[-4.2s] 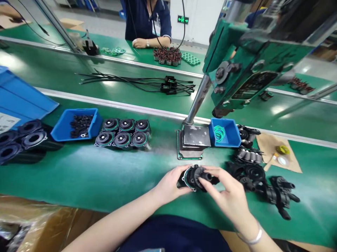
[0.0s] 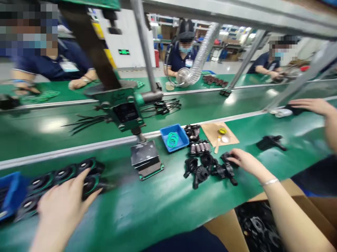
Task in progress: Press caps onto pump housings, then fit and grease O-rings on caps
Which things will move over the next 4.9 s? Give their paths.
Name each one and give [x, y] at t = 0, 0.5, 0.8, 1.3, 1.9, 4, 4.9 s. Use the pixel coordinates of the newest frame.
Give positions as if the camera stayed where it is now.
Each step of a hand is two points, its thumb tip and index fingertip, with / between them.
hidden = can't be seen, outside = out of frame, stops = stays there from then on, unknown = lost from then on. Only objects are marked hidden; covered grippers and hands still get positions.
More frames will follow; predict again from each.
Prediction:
black pump housing: hidden [138, 193] [153, 194] [146, 198] [146, 197] [136, 154] [172, 197]
black pump cap with spout: [229, 159] [211, 160] [157, 185] [141, 192] [144, 191] [140, 144] [185, 205]
right hand: [229, 156]/[232, 154] [218, 158]/[218, 151] [168, 182]/[169, 176] [154, 195]/[151, 188] [156, 195]/[152, 188] unknown

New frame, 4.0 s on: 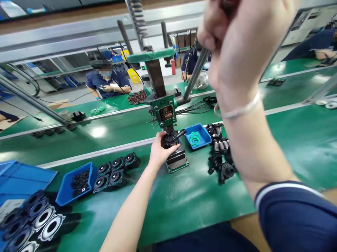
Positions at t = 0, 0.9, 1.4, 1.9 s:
black pump housing: [169, 146] [203, 173] [309, 145] [300, 148]
black pump cap with spout: [172, 138] [214, 176] [323, 141] [307, 142]
black pump housing: [131, 160] [131, 160] [136, 160] [176, 184]
black pump cap with spout: [226, 172] [226, 172] [226, 172] [217, 180]
left hand: [178, 146]/[167, 135] [200, 188]/[196, 167] [142, 157]/[138, 151] [180, 192]/[175, 171]

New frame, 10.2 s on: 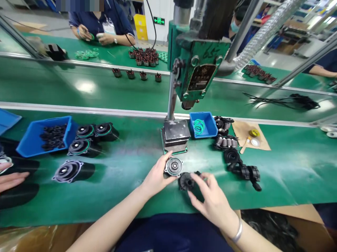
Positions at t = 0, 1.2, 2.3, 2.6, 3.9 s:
black pump housing: [174, 167] [171, 171] [174, 173] [175, 171] [174, 126]
black pump cap with spout: [187, 182] [183, 168] [183, 169] [184, 169] [180, 119]
left hand: [176, 176]/[172, 153] [179, 178]/[176, 158] [178, 178]/[176, 156] [178, 178]/[181, 164] [186, 133]/[177, 113]
right hand: [193, 188]/[193, 173] [179, 171]/[179, 164] [178, 171]/[178, 163] [178, 172]/[182, 162] unknown

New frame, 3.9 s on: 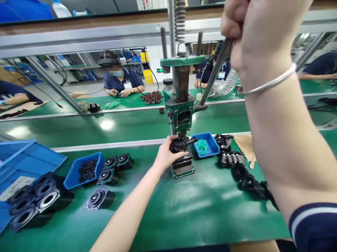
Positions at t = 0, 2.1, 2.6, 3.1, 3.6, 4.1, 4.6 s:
black pump housing: [178, 148] outside hidden hidden hidden hidden hidden
black pump housing: [124, 161] [124, 161] [124, 161] [124, 161] [185, 187] [187, 192] [186, 193]
black pump cap with spout: [240, 172] [233, 179] [207, 199] [203, 195] [212, 180] [192, 185] [191, 185]
left hand: [187, 153]/[178, 138] [168, 163]/[161, 140] unknown

